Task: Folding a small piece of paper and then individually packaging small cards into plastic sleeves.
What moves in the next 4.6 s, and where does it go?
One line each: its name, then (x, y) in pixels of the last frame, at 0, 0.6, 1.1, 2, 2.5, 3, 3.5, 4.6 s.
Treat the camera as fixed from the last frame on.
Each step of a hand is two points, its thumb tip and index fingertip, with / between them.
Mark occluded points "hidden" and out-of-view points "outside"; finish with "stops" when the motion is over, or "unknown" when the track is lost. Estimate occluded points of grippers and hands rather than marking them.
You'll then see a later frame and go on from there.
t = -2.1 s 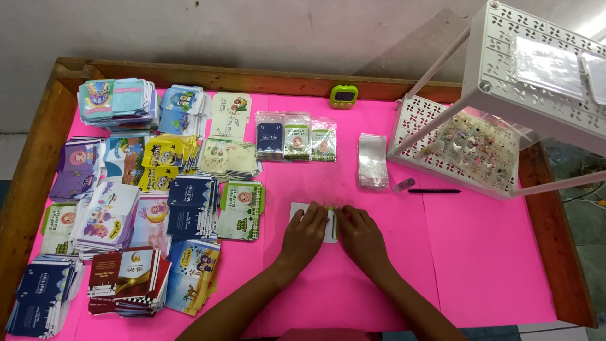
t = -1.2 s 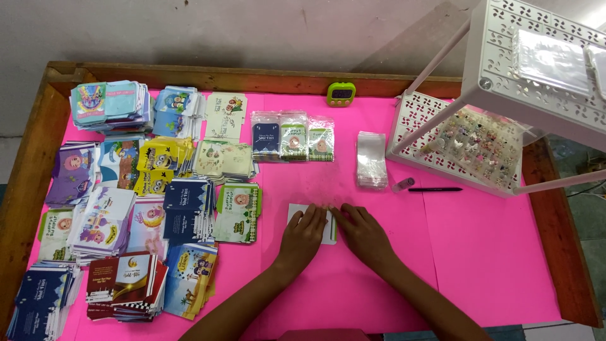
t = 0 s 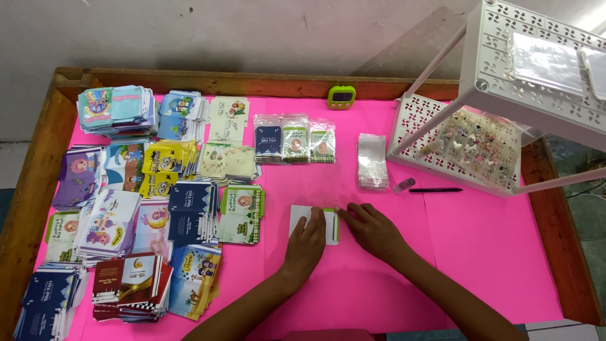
green and white printed paper card envelope: (315, 224) (312, 224) (313, 225) (314, 224) (316, 224) (318, 226) (332, 190) (330, 193)
left hand: (320, 226)/(322, 214) (315, 228)/(320, 213) (313, 228)/(318, 211) (316, 229)/(320, 211) (312, 224)/(320, 210) (319, 220)/(319, 209) (324, 215)/(313, 205) (315, 210)/(316, 214)
right hand: (351, 222)/(339, 211) (327, 206)/(335, 219) (328, 209)/(338, 219) (335, 210)/(347, 220) (332, 216)/(338, 209) (335, 222)/(335, 212) (323, 212)/(326, 216) (354, 206)/(348, 193)

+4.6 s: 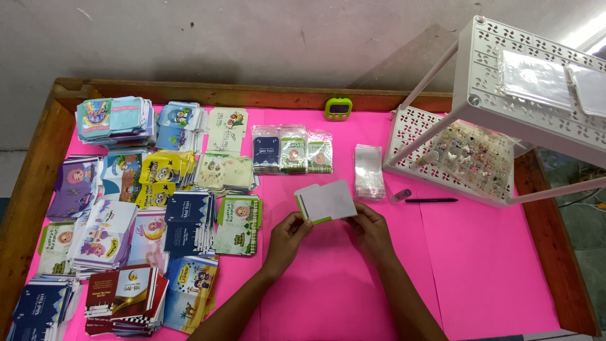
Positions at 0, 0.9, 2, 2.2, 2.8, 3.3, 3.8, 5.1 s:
green and white printed paper card envelope: (326, 203) (329, 214) (322, 209) (322, 211) (322, 212) (324, 216) (325, 220) (326, 227)
left hand: (311, 220)/(312, 224) (316, 227)/(320, 223) (309, 222)/(310, 220) (310, 223)/(311, 221) (308, 222)/(310, 220) (308, 226)/(311, 224) (309, 227)/(312, 226) (308, 232)/(314, 231)
right hand: (350, 215)/(344, 203) (323, 224)/(327, 217) (328, 227)/(331, 214) (328, 226)/(331, 214) (325, 229)/(330, 217) (327, 228)/(329, 221) (329, 227)/(333, 225) (333, 220)/(336, 224)

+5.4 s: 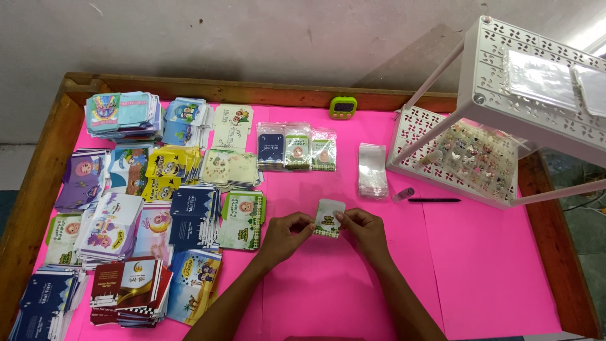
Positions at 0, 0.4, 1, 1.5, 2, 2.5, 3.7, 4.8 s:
green and white printed paper card envelope: (329, 218) (320, 242) (319, 244) (293, 218) (327, 228) (320, 244) (324, 222) (324, 206)
left hand: (312, 226)/(316, 225) (320, 226)/(318, 215) (317, 223)/(318, 225) (280, 200)/(283, 203) (320, 230)/(318, 223) (317, 223)/(316, 223) (313, 222)/(313, 221) (314, 218)/(311, 209)
right hand: (333, 215)/(333, 220) (322, 230)/(319, 227) (320, 228)/(316, 230) (337, 228)/(333, 228) (333, 218)/(324, 218) (324, 230)/(318, 230) (337, 213)/(336, 207) (340, 219)/(350, 198)

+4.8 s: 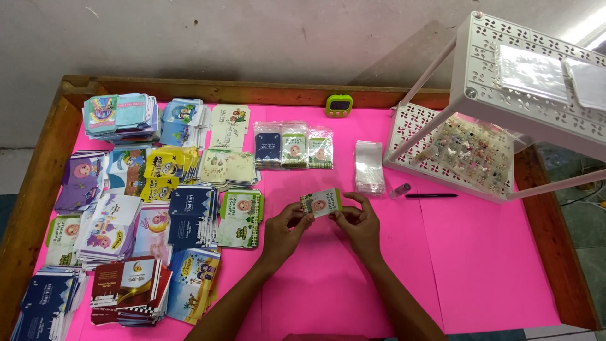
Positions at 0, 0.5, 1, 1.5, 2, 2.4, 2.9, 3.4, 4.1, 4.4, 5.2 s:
green and white printed paper card envelope: (321, 203) (326, 236) (327, 236) (328, 230) (331, 229) (332, 220) (332, 214) (325, 220) (332, 214) (323, 217) (317, 216)
clear plastic sleeve: hidden hidden hidden (368, 166) (368, 166) (369, 168) (303, 210) (294, 200) (292, 195) (299, 197) (300, 200)
left hand: (311, 215)/(309, 206) (315, 225)/(320, 227) (315, 221)/(317, 229) (312, 220)/(311, 223) (326, 241)/(327, 229) (328, 241)/(329, 219) (303, 210)/(295, 190) (298, 202)/(291, 190) (300, 199)/(296, 189) (308, 203)/(302, 192) (308, 202)/(302, 187)
right hand: (337, 215)/(346, 195) (332, 219)/(328, 208) (326, 220)/(325, 221) (327, 216)/(328, 213) (358, 194)/(366, 181) (355, 194)/(367, 182) (314, 231)/(305, 222) (319, 224)/(332, 209) (332, 211)/(330, 202) (322, 214)/(325, 206) (322, 219)/(325, 203)

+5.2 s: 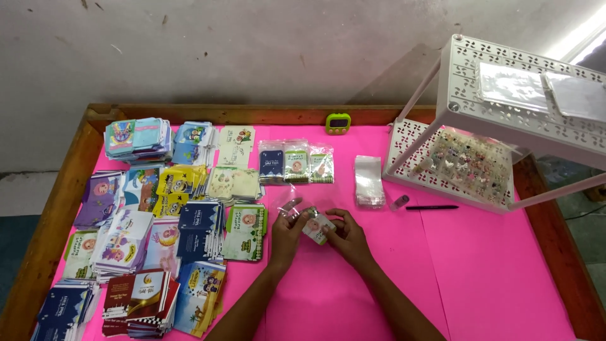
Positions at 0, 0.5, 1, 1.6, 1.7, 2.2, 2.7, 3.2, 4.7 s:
green and white printed paper card envelope: (317, 226) (311, 219) (319, 214) (320, 213) (320, 213) (321, 212) (323, 215) stops
clear plastic sleeve: (300, 210) (307, 214) (321, 216) (322, 214) (322, 215) (323, 214) (326, 217) (326, 212) (327, 207)
left hand: (308, 213)/(303, 198) (312, 219)/(305, 204) (305, 213)/(305, 208) (312, 213)/(309, 213) (312, 213)/(308, 213) (318, 217)/(313, 216) (306, 215)/(306, 211) (309, 213)/(307, 207) (315, 218)/(314, 216)
right hand: (322, 229)/(326, 214) (324, 228)/(327, 214) (332, 225)/(336, 214) (328, 220)/(330, 215) (328, 223)/(330, 217) (331, 219)/(334, 219) stops

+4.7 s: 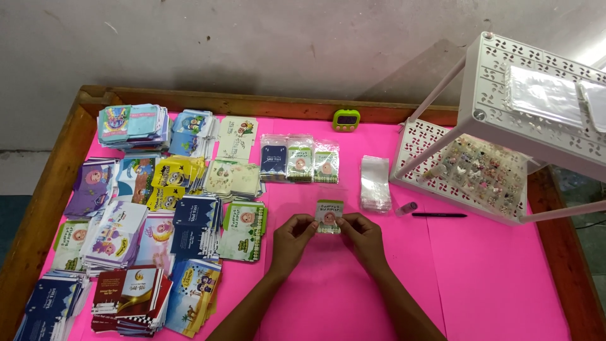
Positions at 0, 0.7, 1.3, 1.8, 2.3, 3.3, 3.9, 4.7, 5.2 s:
green and white printed paper card envelope: (329, 217) (321, 215) (331, 166) stops
clear plastic sleeve: (329, 212) (321, 211) (331, 163) (324, 163) stops
green and white printed paper card envelope: (242, 231) (242, 231) (242, 231) (242, 231) (242, 231) (245, 221) (244, 214) (304, 246) (313, 236)
left hand: (317, 223)/(315, 220) (307, 221)/(309, 222) (308, 223)/(305, 212) (309, 224)/(306, 213) (309, 223)/(306, 212) (268, 220)/(248, 213) (259, 211)/(255, 209) (309, 226)/(306, 225) (317, 245)/(318, 232)
right hand: (336, 221)/(336, 222) (333, 225)/(331, 221) (336, 180)/(342, 177) (334, 175)/(340, 176) (329, 180)/(344, 165) (325, 244)/(325, 228) (325, 246)/(323, 232) (399, 214)/(429, 211) (401, 207)/(411, 207)

